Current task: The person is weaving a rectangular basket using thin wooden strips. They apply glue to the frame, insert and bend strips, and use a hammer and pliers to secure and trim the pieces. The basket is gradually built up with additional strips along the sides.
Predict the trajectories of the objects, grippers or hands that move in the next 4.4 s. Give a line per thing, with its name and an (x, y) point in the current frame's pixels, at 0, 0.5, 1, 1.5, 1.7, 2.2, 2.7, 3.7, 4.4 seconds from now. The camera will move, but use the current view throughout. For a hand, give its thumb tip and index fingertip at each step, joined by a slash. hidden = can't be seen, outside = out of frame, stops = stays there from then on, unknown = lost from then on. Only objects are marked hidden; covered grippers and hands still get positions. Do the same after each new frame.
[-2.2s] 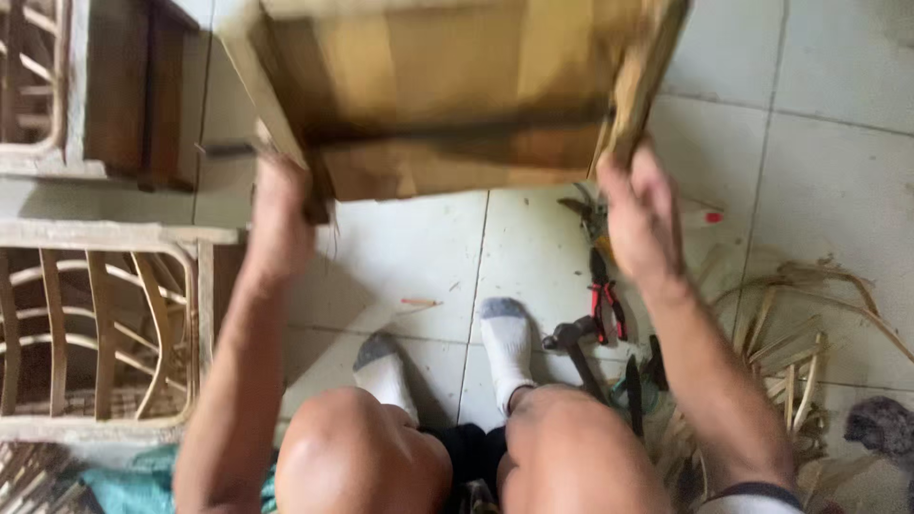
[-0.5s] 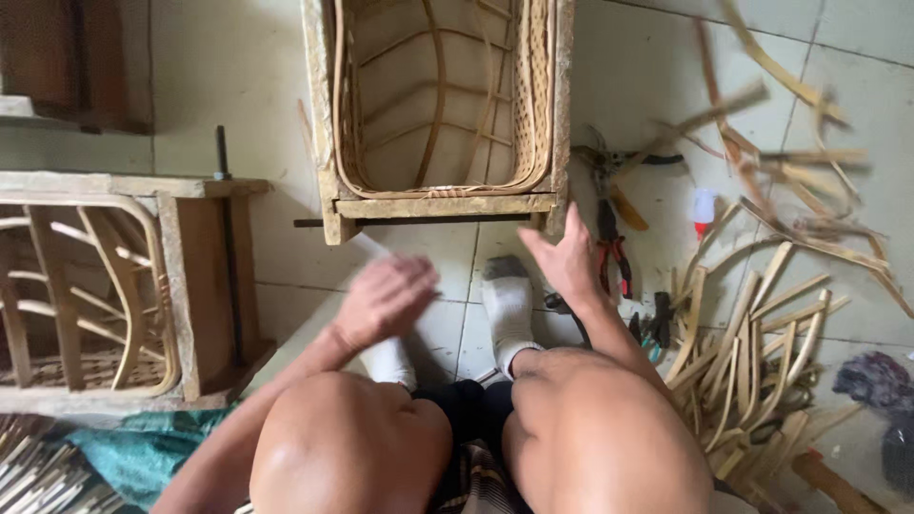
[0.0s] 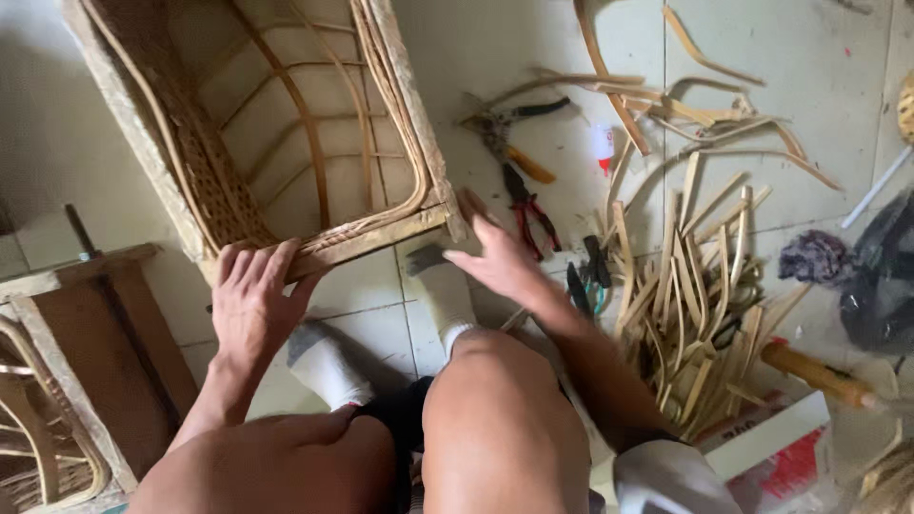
wooden mold holding woven basket: (271, 107) (254, 109) (259, 113) (265, 135) (288, 143) (312, 138) (318, 138) (314, 135) (278, 125)
small glue bottle with red cap: (603, 147) (602, 146) (603, 163) (603, 180) stops
knife with wooden handle: (578, 293) (578, 293) (578, 293) (582, 307) (579, 308) (521, 276) (549, 249) (548, 275) (563, 247)
left hand: (319, 267)/(293, 236) (348, 267)/(319, 217) (342, 267)/(325, 221) (337, 265)/(319, 238) (346, 265)/(329, 238) (408, 270)/(391, 210) (409, 249)/(409, 212) (420, 253)/(426, 222) (344, 277)/(306, 226)
right hand: (456, 247)/(471, 218) (591, 162)/(601, 152) (588, 170)/(589, 161) (575, 317)/(596, 327) (573, 316)/(592, 322) (509, 284)/(502, 220) (471, 255)/(464, 226) (492, 222)/(503, 242) (512, 221)/(506, 184)

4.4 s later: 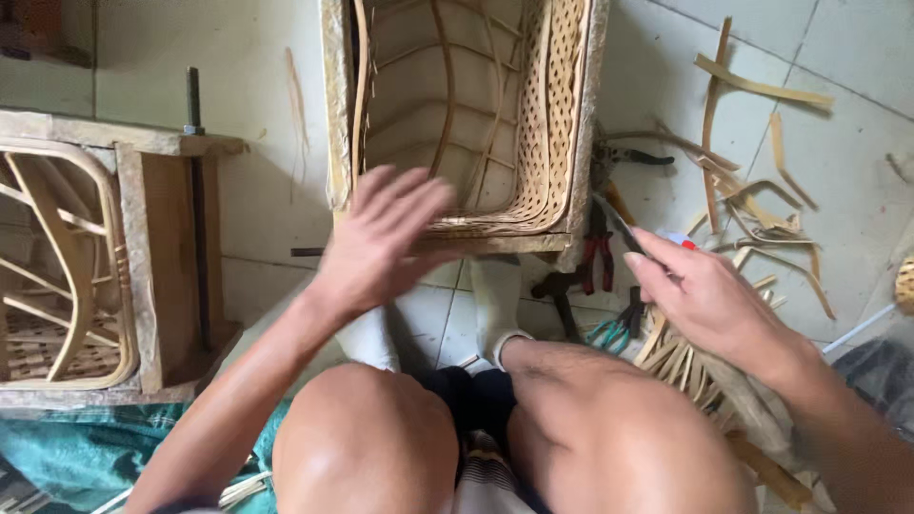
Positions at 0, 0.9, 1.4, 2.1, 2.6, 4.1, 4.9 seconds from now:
wooden mold holding woven basket: (460, 93) (442, 116) (435, 123) (457, 115) (458, 119) (459, 114) (453, 97)
knife with wooden handle: (683, 307) (670, 372) (682, 367) stops
teal-handled scissors: (615, 330) (615, 330) (615, 345) (568, 269) (555, 270) (642, 310) (610, 324)
left hand: (450, 256)/(444, 197) (462, 250)/(469, 235) (473, 240)/(467, 233) (480, 256)/(479, 239) (483, 261)/(478, 243) (491, 271)/(492, 215) (363, 23)/outside
right hand: (629, 263)/(626, 227) (643, 367)/(672, 352) (590, 347)/(602, 336) (554, 290)/(595, 262) (547, 279)/(607, 273) (619, 301)/(644, 313) (610, 326)/(614, 315)

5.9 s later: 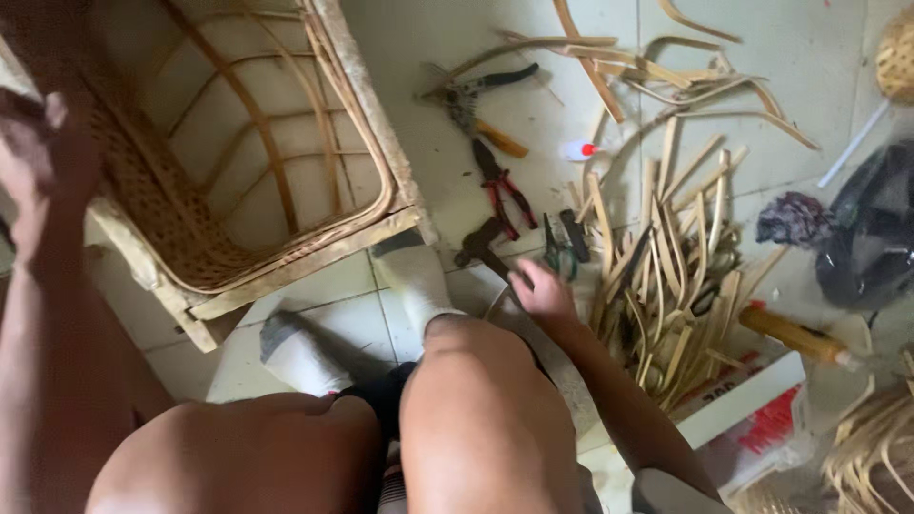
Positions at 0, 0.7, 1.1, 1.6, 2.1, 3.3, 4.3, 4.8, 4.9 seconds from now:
wooden mold holding woven basket: (221, 128) hidden hidden (258, 105) (251, 89) (200, 72) (227, 42) (214, 30) (217, 27)
knife with wooden handle: (627, 271) (627, 271) (640, 274) (631, 220) (270, 285) (172, 323) hidden hidden hidden
right hand: (514, 273)/(519, 257) (524, 296)/(524, 285) (630, 265)/(633, 266) (630, 220)/(642, 188) (353, 278)/(303, 233) (292, 300)/(251, 256) unknown

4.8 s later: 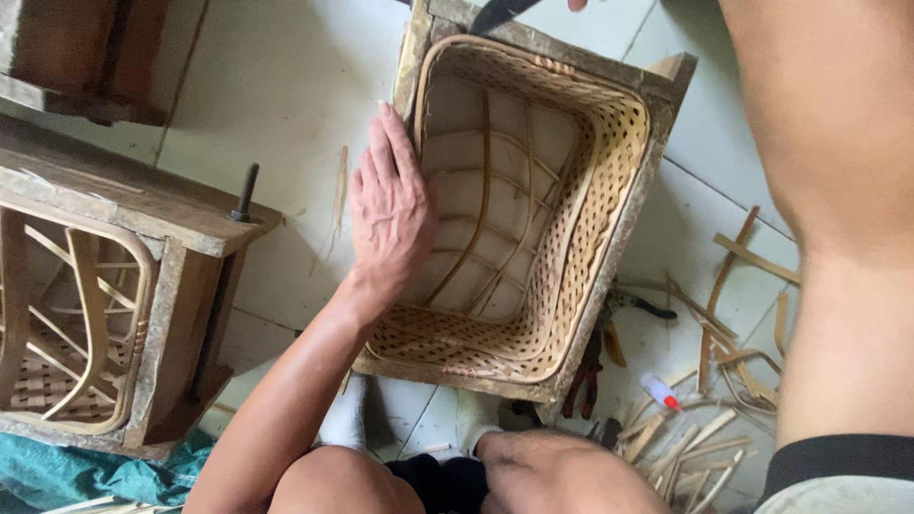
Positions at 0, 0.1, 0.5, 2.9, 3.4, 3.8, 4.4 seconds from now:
wooden mold holding woven basket: (514, 211) (516, 206) (511, 214) (497, 225) (488, 225) (494, 222) (500, 217)
knife with wooden handle: hidden hidden hidden (732, 114) (685, 346) (705, 338) (643, 350)
left hand: (430, 172)/(380, 108) (406, 171)/(380, 107) (410, 183)/(375, 112) (416, 214)/(356, 155) (592, 283)/(585, 224) (601, 280)/(594, 223) (606, 277)/(597, 194)

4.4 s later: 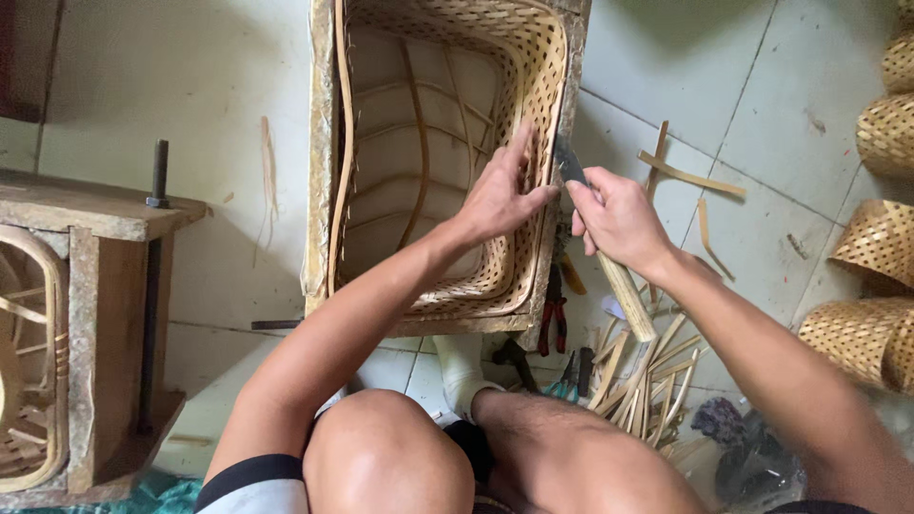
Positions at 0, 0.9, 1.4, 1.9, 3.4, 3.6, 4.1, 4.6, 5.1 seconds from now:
wooden mold holding woven basket: (443, 150) (446, 155) (450, 150) (446, 151) (447, 158) (447, 158) (442, 157) (445, 168) (435, 154)
knife with wooden handle: (600, 243) (658, 232) (661, 159) (662, 228) (624, 149) (630, 123) (650, 139) (574, 336) (595, 360)
left hand: (552, 192)/(528, 116) (557, 157)/(543, 121) (551, 152)/(539, 134) (553, 164)/(532, 123) (382, 139)/(331, 72) (374, 135)/(274, 58) (339, 124)/(306, 101) (361, 111)/(307, 91) (330, 151)/(301, 134)
right hand: (568, 187)/(569, 203) (605, 167)/(611, 192) (588, 123)/(609, 147) (604, 162)/(611, 189) (597, 95)/(606, 123) (585, 81)/(596, 110) (604, 88)/(608, 113) (580, 352)/(581, 335) (580, 388)/(584, 366)

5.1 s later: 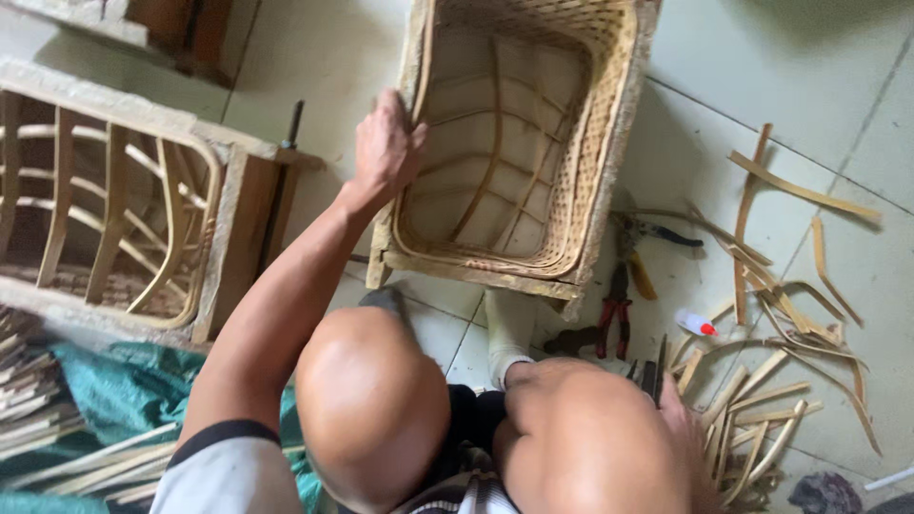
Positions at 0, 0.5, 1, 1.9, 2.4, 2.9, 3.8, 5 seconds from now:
wooden mold holding woven basket: (511, 136) (520, 140) (525, 129) (526, 163) stops
wooden mold with basket and bracing strips: (121, 207) (121, 207) (121, 207) (121, 207) (122, 251) (104, 307) stops
thin pale wooden strip: hidden hidden hidden hidden hidden hidden (200, 450) (143, 419)
left hand: (419, 125)/(397, 108) (453, 125)/(394, 62) (434, 132)/(398, 57) (322, 243)/(262, 204) (119, 254)/(98, 282) (106, 268)/(109, 260) (261, 441)/(255, 426) (215, 375)/(210, 362)
right hand: (626, 385)/(636, 366) (497, 442)/(495, 410) (497, 408)/(506, 395) (476, 493)/(477, 457) outside outside outside outside

